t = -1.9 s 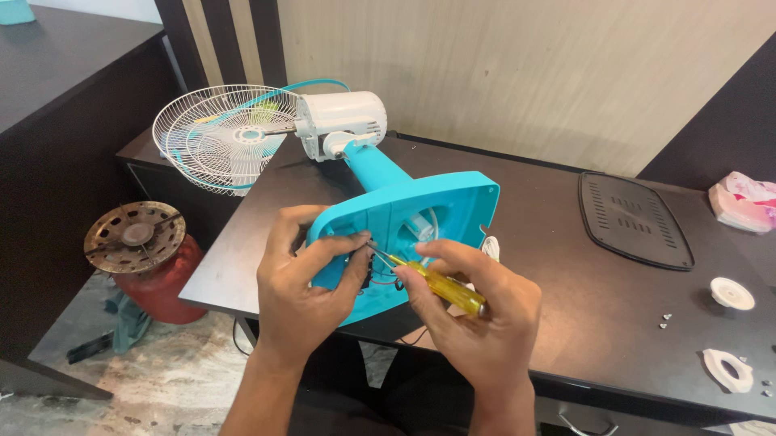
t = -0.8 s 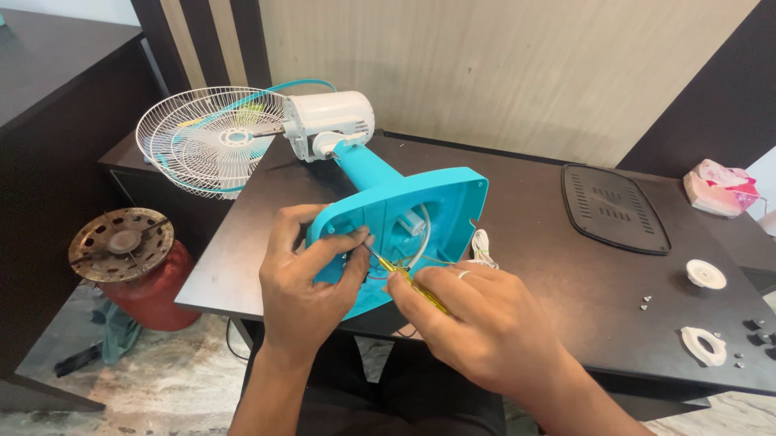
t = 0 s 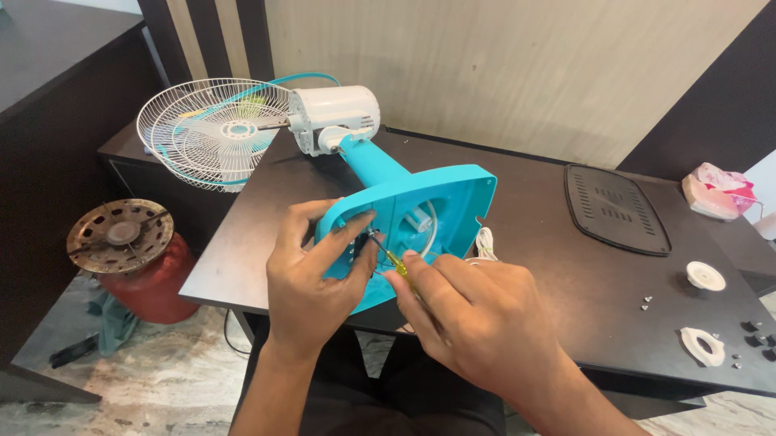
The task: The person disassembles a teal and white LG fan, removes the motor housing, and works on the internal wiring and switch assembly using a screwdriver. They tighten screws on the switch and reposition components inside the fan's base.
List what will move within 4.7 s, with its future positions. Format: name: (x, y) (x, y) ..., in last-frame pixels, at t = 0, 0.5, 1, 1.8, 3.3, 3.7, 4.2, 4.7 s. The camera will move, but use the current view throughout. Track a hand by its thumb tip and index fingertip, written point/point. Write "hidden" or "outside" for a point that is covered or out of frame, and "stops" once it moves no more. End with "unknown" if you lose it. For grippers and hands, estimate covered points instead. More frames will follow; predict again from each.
yellow-handled screwdriver: (405, 274) (398, 261) (403, 264) (394, 258) (413, 275) (407, 263) (391, 252) (393, 257)
right hand: (392, 288)/(408, 260) (394, 287)/(402, 260) (397, 284)/(412, 256) (410, 306)/(406, 257) (396, 288)/(407, 259) (392, 272)/(399, 256) stops

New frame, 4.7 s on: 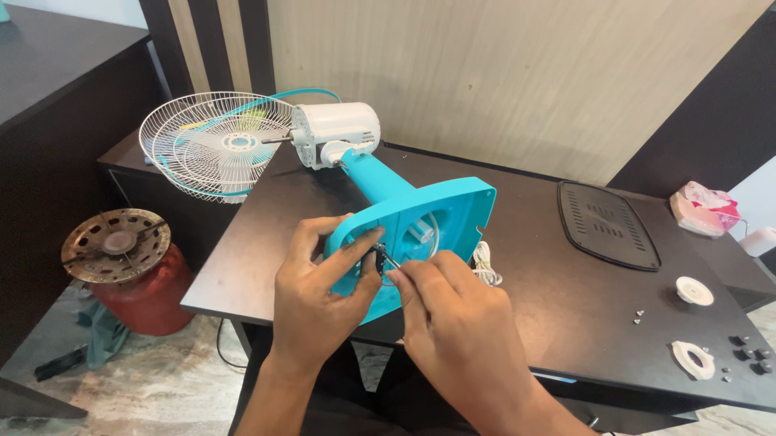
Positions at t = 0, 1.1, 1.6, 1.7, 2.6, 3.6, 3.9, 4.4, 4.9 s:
yellow-handled screwdriver: (398, 268) (417, 281) (400, 266) (420, 287) (404, 270) (417, 286) (432, 288) (418, 293) (427, 294)
left hand: (375, 260)/(377, 228) (377, 263)/(377, 228) (378, 263)/(379, 226) (377, 262)/(380, 227) (378, 262)/(381, 229) (376, 261)/(381, 231) (375, 263)/(379, 232) (374, 262)/(380, 234) (393, 272)/(395, 250)

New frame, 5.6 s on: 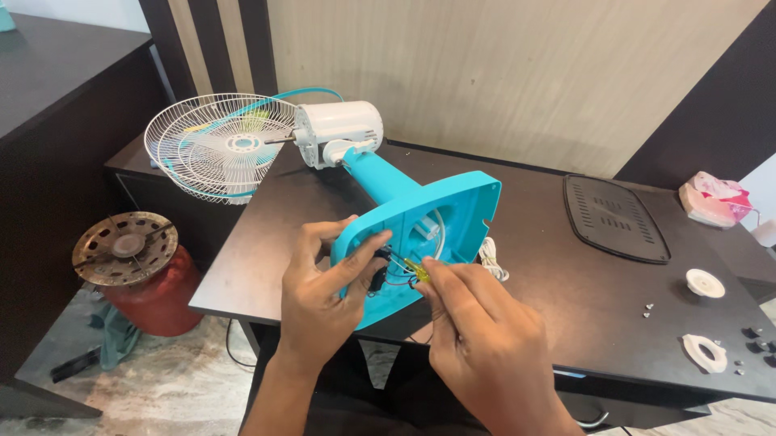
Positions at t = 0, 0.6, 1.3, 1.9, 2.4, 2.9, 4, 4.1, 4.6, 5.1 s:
yellow-handled screwdriver: (421, 274) (429, 282) (426, 293) (428, 287) (431, 285) (421, 287) (443, 293) (442, 291) (431, 344) hidden
right hand: (429, 291)/(430, 264) (412, 299)/(430, 252) (405, 299)/(420, 275) (407, 293)/(418, 275) (411, 293)/(411, 284) (404, 289)/(414, 271) (409, 272)/(410, 271) (409, 276)/(408, 268) (399, 358)/(405, 349) (400, 421)/(403, 420)

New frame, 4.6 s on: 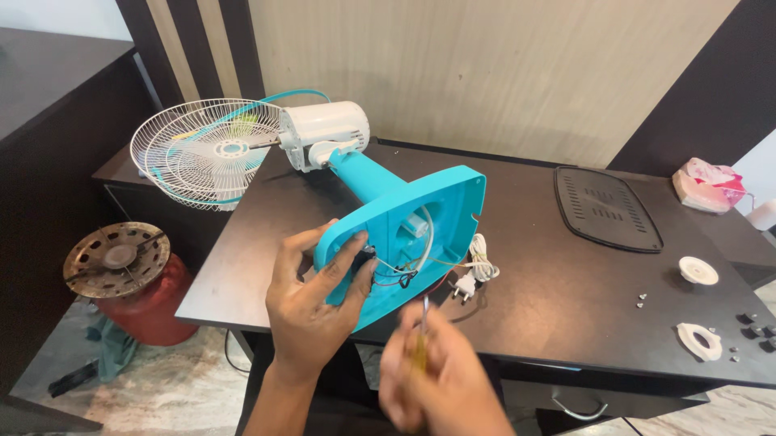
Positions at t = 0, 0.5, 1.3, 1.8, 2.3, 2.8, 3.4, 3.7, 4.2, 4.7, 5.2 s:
yellow-handled screwdriver: (421, 342) hidden hidden (414, 331) (387, 328) (382, 329) (379, 329) (382, 327) (382, 328) (395, 342) (412, 341)
left hand: (375, 264)/(364, 232) (375, 262)/(364, 230) (378, 264)/(367, 233) (341, 293)/(347, 265) (342, 290)/(342, 261) (335, 292)/(339, 264) (345, 294)/(340, 265) (339, 291)/(334, 263) (347, 293)/(326, 260) (349, 285)/(280, 233) (364, 284)/(318, 258)
right hand: (388, 357)/(395, 347) (391, 420)/(395, 419) (404, 385)/(400, 398) (379, 312)/(364, 313) (356, 305)/(347, 305) (358, 300)/(347, 304) (362, 302)/(352, 305) (361, 301)/(349, 311) (362, 300)/(351, 308) (373, 315)/(360, 301) (383, 320)/(366, 305)

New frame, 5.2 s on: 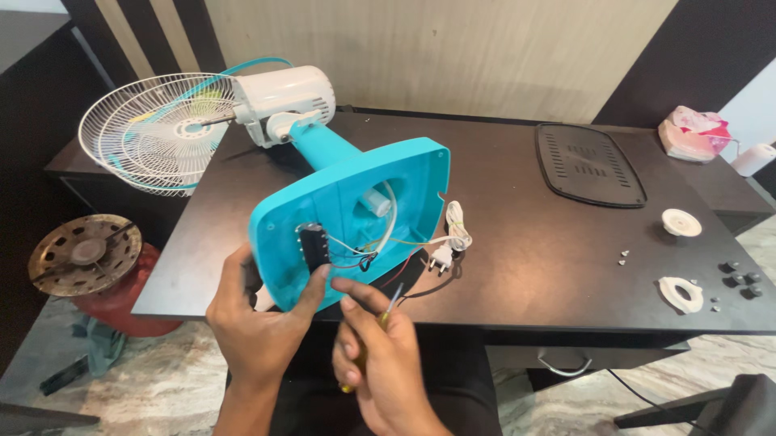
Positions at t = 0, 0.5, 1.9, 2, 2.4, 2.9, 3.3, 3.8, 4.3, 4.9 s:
yellow-handled screwdriver: (381, 322) (664, 252) (466, 292) (463, 303) (435, 303) (459, 256) (474, 312) (365, 297) (361, 298) (360, 289)
white power cord with plug: (455, 239) (455, 239) (429, 268) (426, 278) (430, 265) (421, 253) (438, 252) stops
small silver screw: (622, 262) (622, 262) hidden hidden hidden hidden hidden (319, 273) (313, 271) (315, 268)
left hand: (324, 267)/(272, 245) (329, 269)/(273, 244) (325, 267)/(299, 238) (325, 266)/(300, 239) (328, 264)/(299, 229) (325, 257)/(284, 232) (304, 262)/(260, 236) (308, 269)/(284, 240) stops
right hand: (348, 304)/(331, 289) (623, 248)/(644, 248) (439, 265)/(445, 268) (437, 268)/(445, 268) (404, 267)/(418, 263) (425, 232)/(430, 238) (421, 274)/(426, 268) (325, 276)/(329, 267) (321, 276)/(320, 265) (317, 272)/(326, 266)

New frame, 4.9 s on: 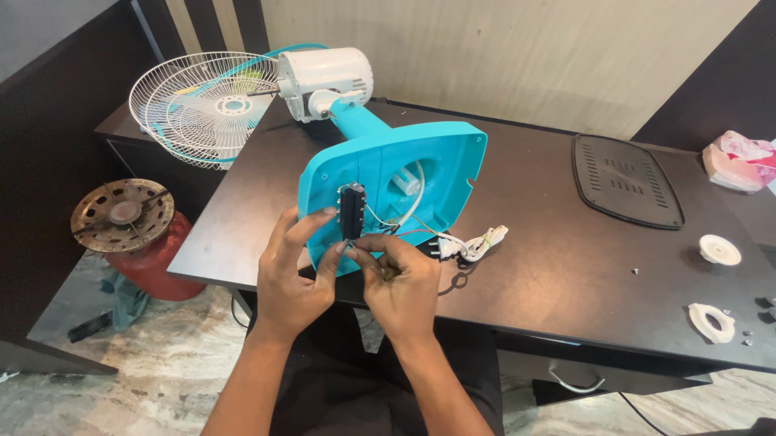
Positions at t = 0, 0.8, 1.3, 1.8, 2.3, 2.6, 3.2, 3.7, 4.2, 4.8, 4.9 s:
yellow-handled screwdriver: (390, 271) (374, 288) (372, 287) (376, 291) (369, 279) (370, 291) stops

